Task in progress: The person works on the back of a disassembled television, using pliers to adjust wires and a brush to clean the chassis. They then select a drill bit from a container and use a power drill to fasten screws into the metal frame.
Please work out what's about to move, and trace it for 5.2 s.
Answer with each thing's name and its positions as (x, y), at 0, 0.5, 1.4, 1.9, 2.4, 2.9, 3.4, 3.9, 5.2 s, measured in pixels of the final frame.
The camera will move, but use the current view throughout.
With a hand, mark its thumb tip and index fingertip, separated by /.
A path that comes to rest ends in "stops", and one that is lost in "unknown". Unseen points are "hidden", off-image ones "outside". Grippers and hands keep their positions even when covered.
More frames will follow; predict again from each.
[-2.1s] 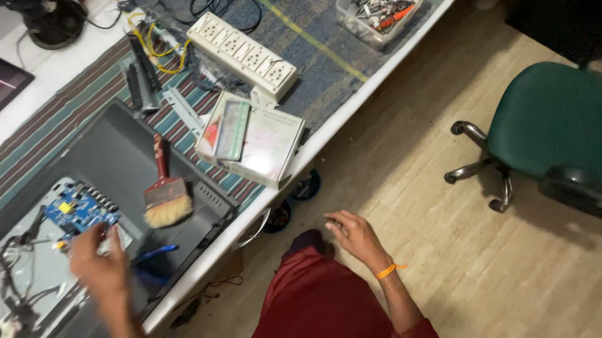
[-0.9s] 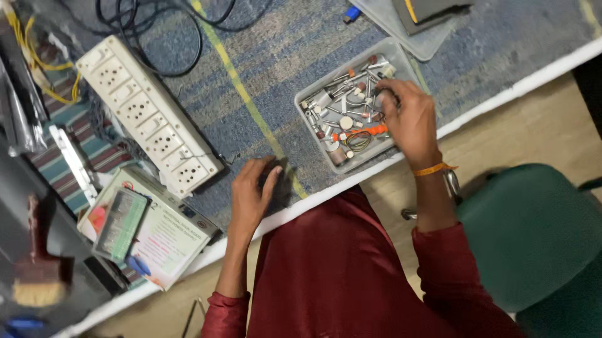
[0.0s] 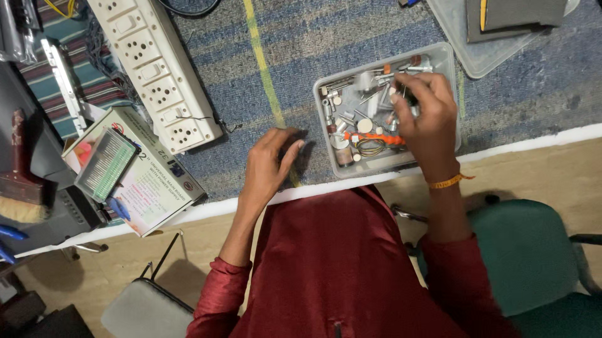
clear plastic container of rotary bits: (386, 111) (379, 110) (358, 114) (377, 108) (384, 113) stops
left hand: (302, 142)/(296, 131) (298, 142)/(292, 129) (295, 142)/(293, 133) (372, 132)/(387, 118) (357, 148)/(376, 131) (372, 149)/(379, 132) (386, 141)/(399, 118) (385, 154)/(379, 140) (357, 156)/(354, 147)
right hand: (395, 96)/(400, 75) (345, 159)/(336, 154) (424, 131)/(416, 117) (456, 129)/(457, 120) (459, 127)/(462, 117) (460, 126)/(461, 117) (457, 126)/(460, 115) (457, 120)/(458, 111) (425, 113)/(422, 103)

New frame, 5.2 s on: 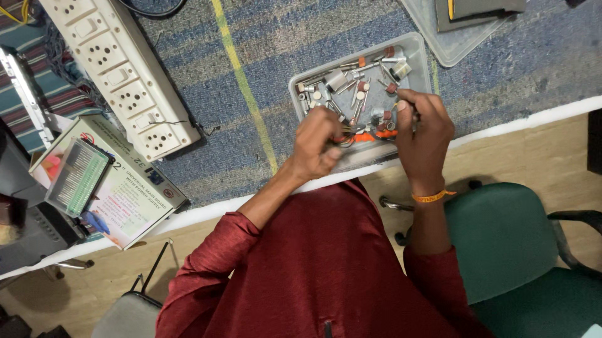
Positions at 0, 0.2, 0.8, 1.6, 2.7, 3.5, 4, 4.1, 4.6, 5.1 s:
left hand: (337, 148)/(335, 139) (298, 143)/(311, 122) (284, 129)/(303, 110) (245, 112)/(286, 109) (249, 94)/(287, 115) (233, 95)/(278, 118) (236, 95)/(279, 119) (238, 96)/(280, 120) (244, 95)/(280, 122) (248, 93)/(281, 120)
right hand: (404, 102)/(401, 92) (404, 102)/(398, 90) (359, 109)/(349, 107) (360, 106)/(353, 101) (347, 143)/(363, 151) (340, 115)/(336, 110) (351, 112)/(347, 107) (351, 113)/(346, 107) (324, 164)/(329, 148) (334, 163)/(337, 134)

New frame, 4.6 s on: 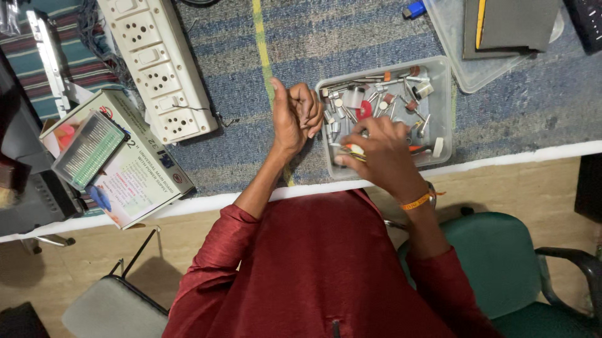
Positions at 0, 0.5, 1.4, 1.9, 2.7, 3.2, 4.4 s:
clear plastic container of rotary bits: (385, 116) (385, 116) (385, 116) (390, 115) (388, 120) (388, 122) (377, 129)
left hand: (269, 81)/(301, 113) (273, 80)/(301, 111) (288, 85)/(307, 115) (305, 95)/(318, 118) (316, 119)/(324, 125) (283, 118)/(315, 122) (303, 108)/(312, 124)
right hand: (338, 162)/(345, 146) (348, 161)/(355, 133) (485, 140)/(458, 134) (541, 151)/(503, 143) (480, 121)/(457, 127) (447, 124)/(438, 125) (359, 129)/(370, 118)

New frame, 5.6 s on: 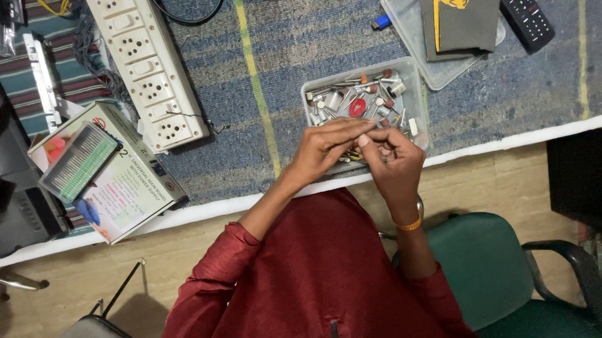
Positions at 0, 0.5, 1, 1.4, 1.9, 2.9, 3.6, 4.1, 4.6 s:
small grinding bit with reddish tip: (368, 134) (372, 136) (372, 138) (374, 136) (337, 152) (74, 294) outside outside outside
left hand: (356, 143)/(371, 125) (356, 147)/(374, 128) (359, 146)/(376, 126) (363, 152)/(378, 132) (333, 161)/(334, 142) (64, 300)/(70, 289) outside outside outside
right hand: (365, 137)/(366, 137) (376, 135)/(368, 146) (374, 141)/(370, 143) (378, 138)/(374, 150) (343, 154)/(342, 155) (20, 295)/(22, 279) outside outside outside

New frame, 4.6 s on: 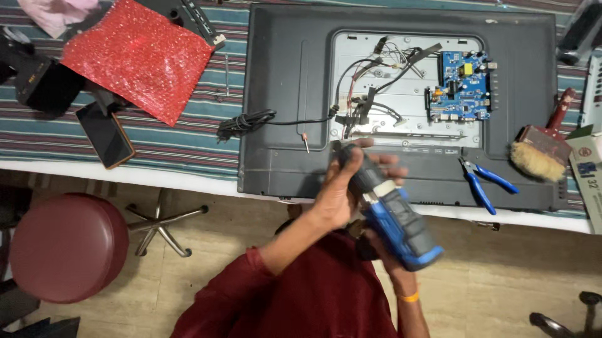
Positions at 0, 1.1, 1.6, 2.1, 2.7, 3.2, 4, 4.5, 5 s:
small grinding bit with reddish tip: (306, 142) (306, 142) (306, 142) (306, 142) (306, 142) (306, 142) (356, 169) (361, 176) (361, 178)
blue and black cordless drill: (389, 211) (369, 226) (381, 218) (383, 230) (378, 227) (385, 228) (387, 248) (393, 250) (388, 253)
thin metal drill bit: (333, 146) (330, 160) (341, 151) (339, 153) (279, 110) (245, 120) (194, 135) stops
left hand: (352, 154)/(366, 151) (352, 166)/(345, 173) (369, 176)/(370, 166) (363, 153)/(366, 149) (279, 115)/(290, 125) (225, 115)/(216, 123) (351, 158)/(352, 158) (354, 168)/(360, 169) (355, 173)/(358, 173)
right hand: (364, 230)/(379, 211) (353, 227)/(366, 198) (354, 227)/(368, 207) (359, 236)/(385, 208) (359, 235)/(390, 202) (363, 237)/(395, 203) (365, 250)/(402, 221) (369, 255)/(407, 227) (365, 258)/(403, 231)

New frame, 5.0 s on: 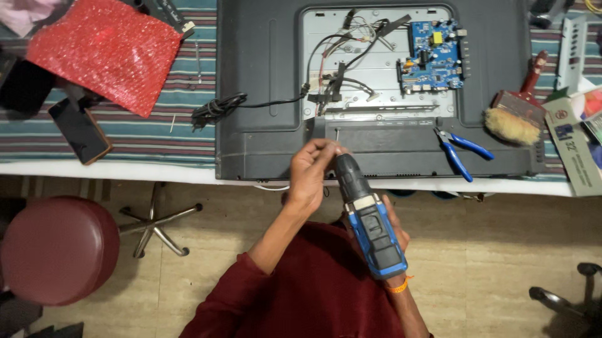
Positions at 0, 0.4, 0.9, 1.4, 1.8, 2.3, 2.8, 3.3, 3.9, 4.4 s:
small grinding bit with reddish tip: (337, 149) (302, 148) (315, 147) (380, 113) (478, 102) (480, 84) (472, 83) (466, 84) stops
blue and black cordless drill: (372, 223) (373, 210) (361, 177) (363, 171) stops
left hand: (331, 145)/(335, 144) (291, 134)/(295, 134) (312, 135)/(317, 134) (375, 103)/(375, 98) (458, 108)/(458, 98) (406, 83)/(398, 69) (399, 83)/(392, 68) stops
right hand: (349, 229)/(383, 199) (357, 218)/(391, 187) (380, 173)/(343, 157) (381, 182)/(358, 144) (471, 113)/(481, 93) (474, 91)/(475, 82) (461, 92)/(463, 84) stops

